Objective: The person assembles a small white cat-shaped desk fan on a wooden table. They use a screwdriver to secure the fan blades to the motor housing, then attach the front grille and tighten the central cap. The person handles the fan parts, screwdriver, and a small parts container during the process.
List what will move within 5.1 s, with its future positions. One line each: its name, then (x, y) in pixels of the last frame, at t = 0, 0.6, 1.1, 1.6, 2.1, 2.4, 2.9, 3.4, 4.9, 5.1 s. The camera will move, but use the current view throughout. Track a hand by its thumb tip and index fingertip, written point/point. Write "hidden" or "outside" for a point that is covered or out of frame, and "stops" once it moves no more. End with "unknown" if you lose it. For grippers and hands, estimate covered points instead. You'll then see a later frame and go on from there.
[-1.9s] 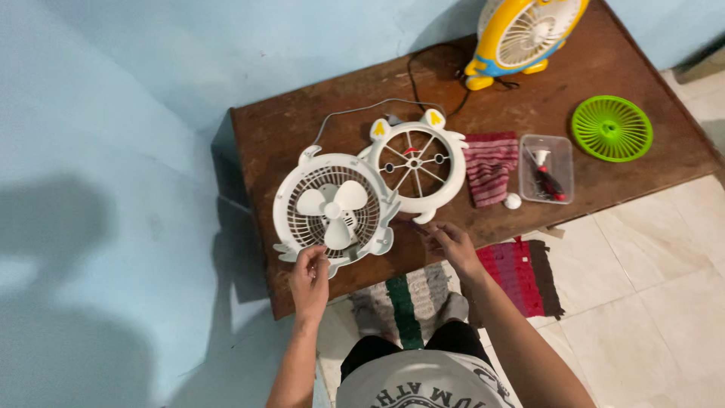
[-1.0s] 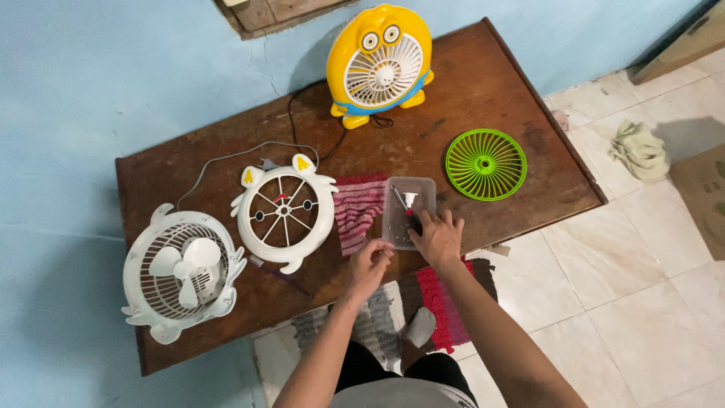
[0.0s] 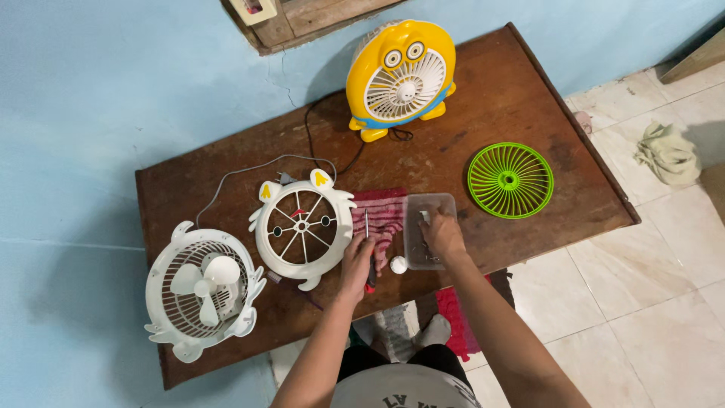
red and black screwdriver: (369, 258) (377, 256) (380, 257) (365, 263) (299, 278) (266, 272) (255, 265) (280, 262) (251, 330) (277, 336)
small white plastic fan fitting: (426, 215) (403, 248) (407, 245) (386, 251) (313, 260) (279, 257) (267, 250) (292, 243) (261, 311) (289, 320)
purple toothbrush: (304, 295) (304, 295) (304, 295) (304, 295) (304, 295) (304, 295) (304, 295) hidden (318, 302) (321, 327)
white cat-shaped front grille: (301, 226) (301, 226) (301, 226) (301, 226) (301, 226) (295, 222) (309, 234) (323, 232) stops
left hand: (371, 238)/(382, 239) (397, 245)/(398, 242) (403, 252)/(406, 242) (382, 248)/(382, 248) (311, 262)/(310, 260) (280, 258)/(279, 249) (268, 248)/(273, 243) (293, 245)/(298, 246) (261, 312)/(268, 300) (290, 319)/(297, 308)
right hand: (421, 223)/(427, 209) (402, 257)/(407, 243) (412, 253)/(409, 243) (397, 256)/(389, 244) (350, 252)/(350, 243) (324, 247)/(343, 221) (340, 244)/(350, 226) (304, 245)/(300, 237) (337, 320)/(334, 311) (337, 335)/(336, 322)

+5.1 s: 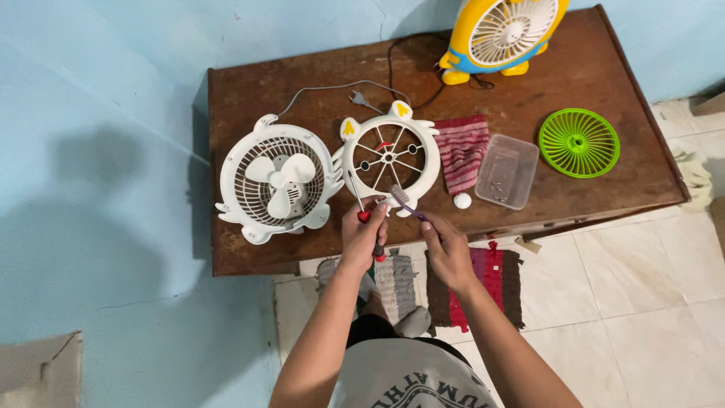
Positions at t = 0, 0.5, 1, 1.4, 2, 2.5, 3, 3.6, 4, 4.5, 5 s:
red and black screwdriver: (366, 220) (387, 229) (397, 232) (406, 239) (420, 243) (428, 254) (412, 242) (419, 247) (430, 247) (431, 248) (425, 243)
small white plastic fan fitting: (385, 204) (405, 213) (418, 218) (431, 228) (446, 227) (450, 230) (440, 226) (440, 229) (451, 235) (449, 236) (456, 245)
purple toothbrush: (416, 214) (455, 220) (473, 227) (478, 227) (486, 229) (477, 234) (474, 237) (475, 240) (473, 248) (488, 243) (502, 229)
left hand: (384, 205)/(386, 201) (405, 215)/(405, 206) (415, 215)/(421, 209) (422, 225)/(435, 220) (443, 235)/(438, 223) (443, 240)/(443, 238) (433, 228)/(432, 219) (429, 225)/(442, 225) (441, 227)/(450, 231) (443, 226)/(450, 234) (445, 236)/(449, 235)
right hand: (427, 225)/(423, 218) (463, 236)/(461, 246) (484, 241)/(485, 253) (489, 238)/(489, 253) (500, 245)/(494, 256) (491, 249)/(488, 262) (493, 250)/(493, 259) (493, 245)/(500, 252) (494, 255)/(503, 260) (507, 245)/(514, 250) (515, 239)/(518, 249)

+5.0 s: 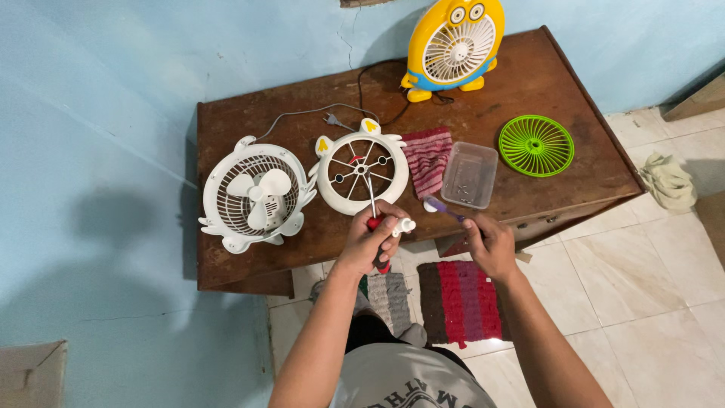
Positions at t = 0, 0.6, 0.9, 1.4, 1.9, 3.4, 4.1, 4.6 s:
red and black screwdriver: (375, 227) (373, 224) (375, 241) (371, 242) (367, 231) (378, 246) (378, 242) (391, 237)
small white plastic fan fitting: (403, 227) (400, 203) (398, 207) (394, 213) (388, 215) (398, 225) (398, 222) (411, 222)
purple toothbrush: (451, 213) (437, 214) (443, 211) (430, 218) (423, 219) (415, 225) (450, 218) (437, 228)
left hand: (392, 218)/(397, 219) (400, 211)/(387, 203) (399, 217)/(391, 214) (395, 221)/(385, 215) (375, 212)/(385, 207) (388, 222)/(393, 227) (384, 215)/(394, 222) (401, 217)/(406, 221)
right hand: (463, 221)/(468, 232) (450, 227)/(448, 238) (452, 225)/(452, 240) (444, 232)/(443, 246) (436, 228)/(437, 242) (427, 234)/(431, 245) (458, 226)/(461, 238) (451, 232)/(455, 243)

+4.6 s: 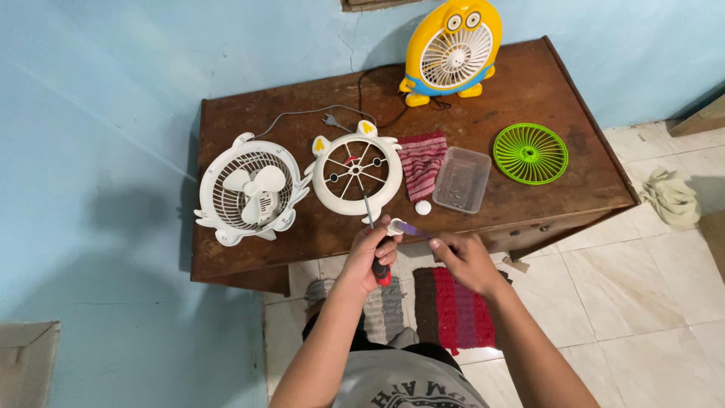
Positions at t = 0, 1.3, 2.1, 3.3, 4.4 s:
red and black screwdriver: (375, 241) (371, 246) (358, 244) (318, 209) (379, 172)
small white plastic fan fitting: (395, 227) (392, 236) (377, 235) (344, 206) (404, 165)
purple toothbrush: (421, 235) (418, 235) (405, 231) (381, 217) (468, 155)
left hand: (385, 222)/(390, 226) (381, 230)/(386, 233) (368, 228)/(371, 234) (333, 197)/(340, 201) (395, 154)/(398, 168)
right hand: (435, 239)/(439, 251) (428, 240)/(432, 250) (416, 239)/(422, 249) (385, 228)/(397, 240) (473, 161)/(489, 169)

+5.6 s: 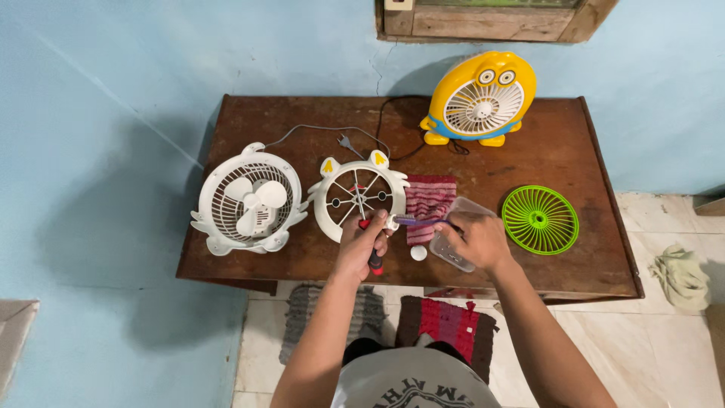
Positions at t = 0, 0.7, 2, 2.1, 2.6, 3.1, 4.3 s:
red and black screwdriver: (366, 228) (356, 224) (393, 235) (396, 235) (437, 241) (448, 246) (436, 261)
small white plastic fan fitting: (392, 223) (382, 220) (420, 233) (423, 231) (466, 230) (476, 234) (462, 244)
purple toothbrush: (424, 222) (410, 234) (463, 230) (481, 230) (492, 241) (496, 241) (499, 248)
left hand: (383, 212)/(384, 221) (373, 209)/(376, 221) (412, 220)/(411, 231) (414, 220)/(417, 227) (456, 228)/(457, 224) (472, 233)/(468, 226) (458, 245)/(455, 238)
right hand: (434, 227)/(450, 228) (425, 239)/(437, 241) (474, 240)/(484, 250) (488, 237)/(496, 246) (509, 248)/(515, 256) (514, 252)/(519, 260) (521, 258)/(525, 274)

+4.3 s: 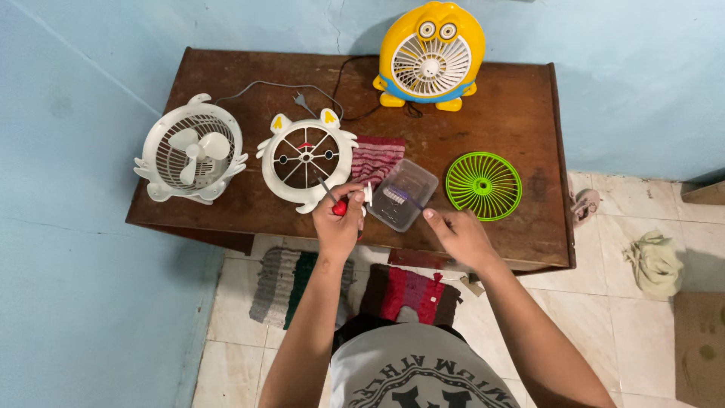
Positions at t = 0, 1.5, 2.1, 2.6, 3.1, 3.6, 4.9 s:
red and black screwdriver: (340, 209) (328, 208) (339, 206) (329, 213) (321, 218) (323, 220) (328, 222)
small white plastic fan fitting: (367, 194) (355, 197) (367, 200) (354, 207) (348, 215) (346, 212) (354, 213)
purple toothbrush: (412, 202) (392, 210) (387, 212) (380, 217) (383, 218) (402, 209) (386, 234)
left hand: (360, 193)/(362, 188) (344, 191)/(352, 190) (358, 196)/(364, 195) (343, 197)/(350, 203) (340, 204)/(346, 212) (336, 204)/(343, 211) (351, 208)/(347, 202)
right hand: (427, 211)/(439, 230) (403, 218)/(407, 225) (394, 219)/(402, 221) (393, 225)/(407, 231) (394, 222)/(418, 229) (410, 217)/(432, 224) (397, 238)/(411, 268)

